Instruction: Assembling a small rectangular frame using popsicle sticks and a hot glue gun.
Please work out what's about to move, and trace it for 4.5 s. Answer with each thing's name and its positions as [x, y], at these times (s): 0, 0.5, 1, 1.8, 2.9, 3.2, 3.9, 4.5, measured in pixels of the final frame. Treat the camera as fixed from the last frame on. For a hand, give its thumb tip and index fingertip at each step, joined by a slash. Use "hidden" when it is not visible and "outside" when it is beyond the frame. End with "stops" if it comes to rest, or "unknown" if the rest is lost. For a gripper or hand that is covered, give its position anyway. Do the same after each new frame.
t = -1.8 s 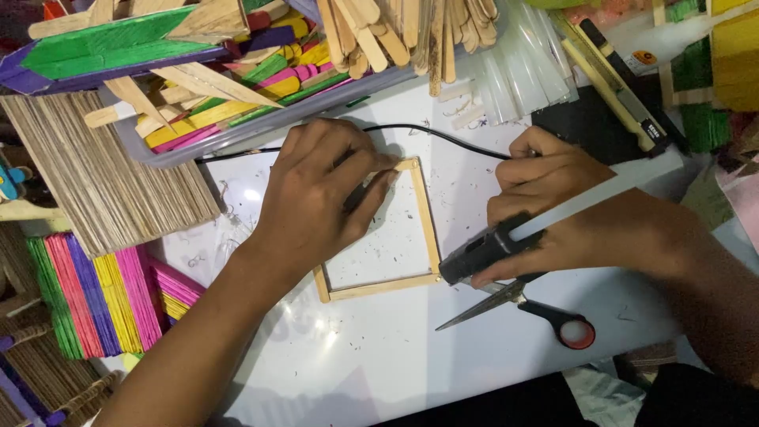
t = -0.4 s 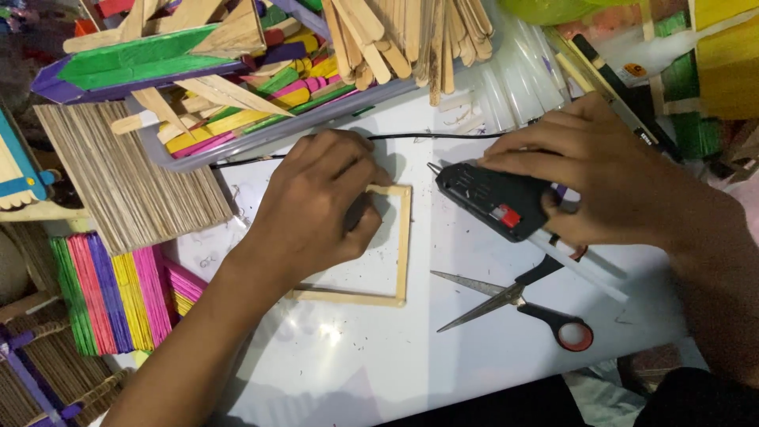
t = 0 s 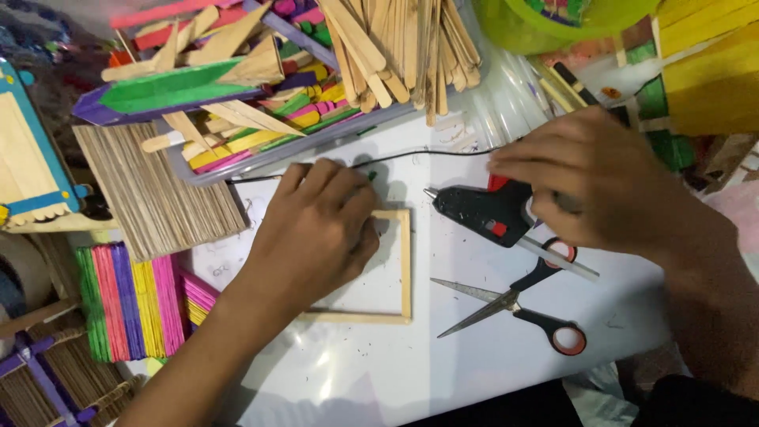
square popsicle stick frame: [353, 264] [351, 335] [358, 327] [375, 313] [420, 276] [443, 288] [457, 263] [430, 229]
plain wooden popsicle stick: hidden hidden hidden hidden hidden outside [522, 154] [459, 179]
left hand: [370, 214]/[362, 206] [374, 271]/[379, 255] [372, 272]/[376, 251] [377, 265]/[380, 248] [382, 264]/[383, 232] [388, 269]/[407, 207] [376, 251]/[404, 190] [351, 217]/[366, 146]
right hand: [531, 190]/[493, 174] [434, 129]/[456, 105] [480, 75]/[474, 64] [479, 73]/[482, 79] [589, 133]/[597, 138] outside [664, 107]/[647, 107] [551, 163]/[567, 150]

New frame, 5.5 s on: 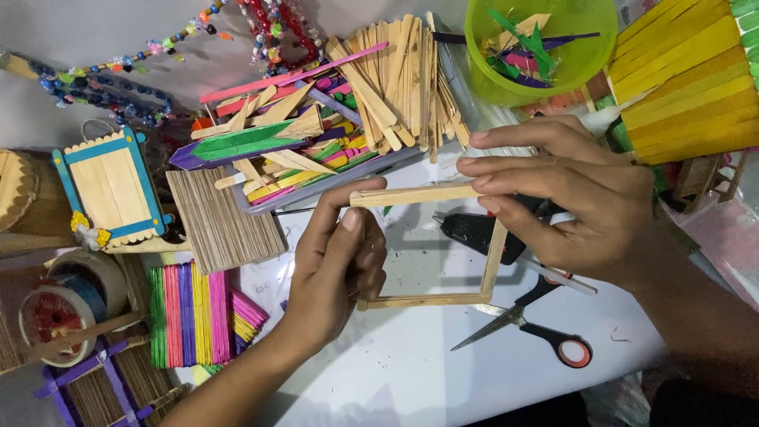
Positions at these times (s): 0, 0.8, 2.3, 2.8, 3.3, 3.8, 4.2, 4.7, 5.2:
square popsicle stick frame: [428, 247] [424, 251] [426, 251] [421, 246] [410, 237] [416, 231] [413, 234] [425, 229] [434, 233]
plain wooden popsicle stick: [425, 195] [425, 200] [431, 200] [427, 204] [408, 202] [413, 200] [409, 200] [420, 189] [427, 194]
left hand: [357, 216]/[382, 185] [347, 206]/[375, 188] [341, 210]/[373, 180] [348, 222]/[368, 198] [321, 225]/[342, 202] [335, 221]/[335, 212] [329, 220]/[329, 216] [339, 222]/[337, 195] [347, 219]/[347, 213]
right hand: [481, 197]/[479, 185] [467, 208]/[464, 195] [471, 208]/[473, 187] [468, 210]/[469, 190] [502, 194]/[492, 178] [504, 187]/[499, 174] [511, 190]/[493, 172] [511, 177]/[505, 171] [519, 183]/[514, 172]

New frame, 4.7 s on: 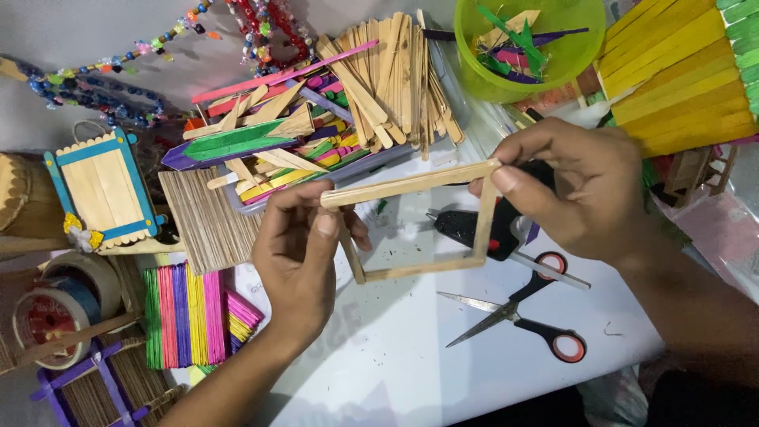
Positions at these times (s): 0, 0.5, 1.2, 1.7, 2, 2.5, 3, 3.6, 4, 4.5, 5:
square popsicle stick frame: [415, 225] [424, 230] [424, 224] [439, 226] [443, 227] [466, 250] [459, 271] [411, 292] [387, 289] [398, 284] [407, 290]
black hot glue gun: [484, 230] [484, 230] [484, 230] [484, 230] [484, 230] [484, 230] [484, 230] [484, 230] [472, 224] [498, 209] [549, 165]
plain wooden popsicle stick: [409, 185] [417, 190] [415, 184] [426, 182] [429, 182] [427, 224] [426, 244] hidden hidden hidden hidden
left hand: [329, 219]/[327, 192] [337, 217]/[338, 210] [335, 212]/[340, 203] [330, 211]/[353, 201] [353, 224]/[342, 179] [416, 252]/[415, 219] [424, 266]/[432, 246] [384, 258]/[362, 265] [367, 249]/[357, 253] [383, 240]/[369, 233] [392, 240]/[376, 237]
right hand: [500, 172]/[494, 166] [507, 178]/[503, 167] [494, 171]/[494, 165] [500, 160]/[499, 161] [501, 159]/[501, 160] [472, 201]/[473, 193] [447, 231]/[435, 223] [524, 222]/[477, 204] [529, 215]/[470, 200] [538, 226]/[507, 193] [558, 205]/[536, 167]

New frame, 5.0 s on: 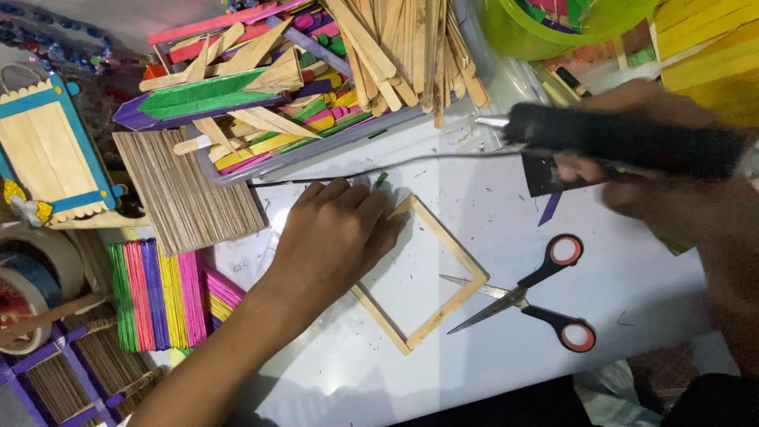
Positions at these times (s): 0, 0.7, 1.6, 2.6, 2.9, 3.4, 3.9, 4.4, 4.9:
square popsicle stick frame: [409, 274] [417, 276] [393, 214] [414, 242] [418, 246] [424, 250] [435, 230] [425, 225] [395, 197]
black hot glue gun: [611, 142] [491, 185] [494, 209] [494, 209] [494, 209] [494, 209] [494, 209] [494, 209] [489, 205]
left hand: [394, 219]/[376, 215] [410, 219]/[389, 215] [323, 178]/[280, 179] [371, 250]/[358, 236] [375, 251]/[362, 246] [380, 252]/[368, 252] [384, 234]/[364, 190] [369, 216]/[366, 199] [342, 204]/[337, 193]
right hand: [595, 187]/[573, 141] [488, 237]/[481, 178] [519, 242]/[516, 118] [465, 251]/[458, 234] [498, 241]/[465, 237] [505, 246]/[470, 239] [504, 252]/[488, 196] [502, 219]/[474, 172] [541, 183]/[513, 172]

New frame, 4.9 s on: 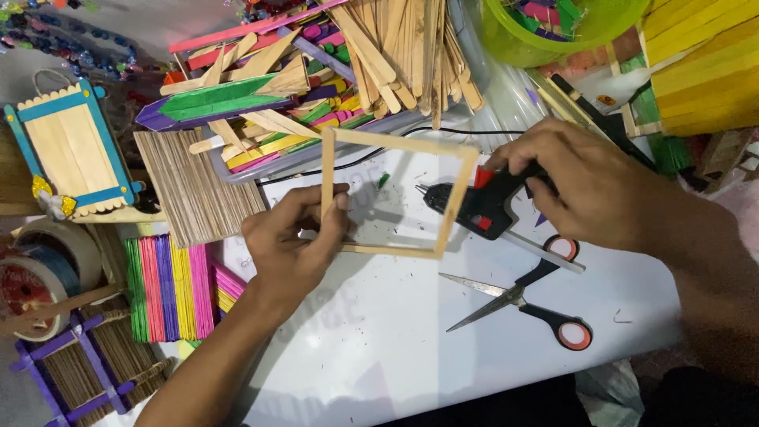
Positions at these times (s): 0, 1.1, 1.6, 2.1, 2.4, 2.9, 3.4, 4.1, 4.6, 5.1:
square popsicle stick frame: [393, 195] [419, 222] [423, 249] [426, 247] [414, 242] [413, 243] [408, 248] [401, 251] [421, 276] [402, 265]
black hot glue gun: [482, 203] [600, 66] [517, 155] [502, 159] [502, 160] [500, 166] [490, 173] [473, 172] [478, 203] [489, 174]
left hand: [343, 201]/[339, 191] [372, 221]/[383, 201] [336, 210]/[366, 182] [390, 221]/[383, 202] [381, 211]/[381, 195] [333, 186]/[364, 176] [385, 211]/[388, 190] [384, 207]/[382, 197] [410, 233]/[400, 226] [397, 221]/[396, 209]
right hand: [535, 185]/[508, 174] [626, 119]/[572, 83] [513, 190]/[498, 171] [495, 183]/[495, 156] [493, 185]/[495, 157] [492, 190]/[493, 161] [485, 198]/[488, 170] [475, 200]/[480, 177] [457, 242]/[455, 198] [485, 202]/[482, 172]

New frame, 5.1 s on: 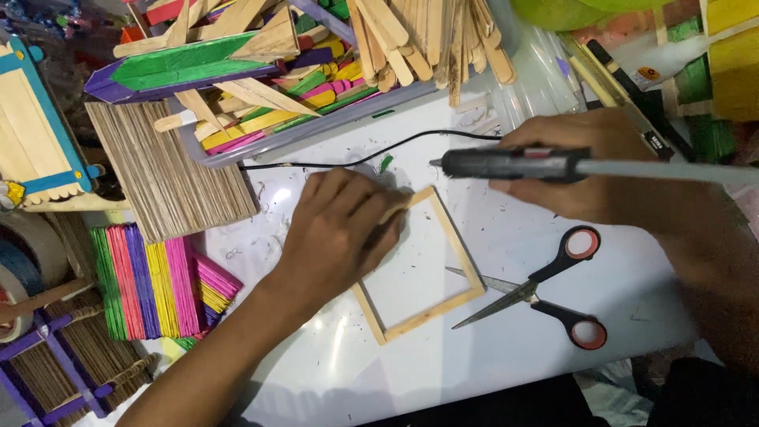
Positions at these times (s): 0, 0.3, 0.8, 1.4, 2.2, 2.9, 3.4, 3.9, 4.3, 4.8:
square popsicle stick frame: [409, 263] [416, 246] [402, 244] stops
black hot glue gun: [516, 164] [509, 169] [507, 169] [505, 164] [506, 162] [504, 157] [500, 160] [503, 164] [503, 160] [531, 164]
left hand: [404, 212]/[402, 198] [404, 192]/[403, 181] [401, 192]/[400, 177] [401, 193]/[399, 178] [400, 192]/[398, 180] [401, 193]/[399, 179] [401, 193]/[399, 178] [400, 193]/[401, 179] [400, 193]/[400, 178] [392, 196]/[398, 178]
right hand: [503, 191]/[501, 156] [498, 198]/[495, 165] [499, 200]/[499, 167] [493, 193]/[501, 165] [494, 188]/[521, 174] [490, 184]/[506, 165] [484, 189]/[506, 163] [485, 194]/[508, 170] [489, 190]/[506, 164] [522, 191]/[508, 170]

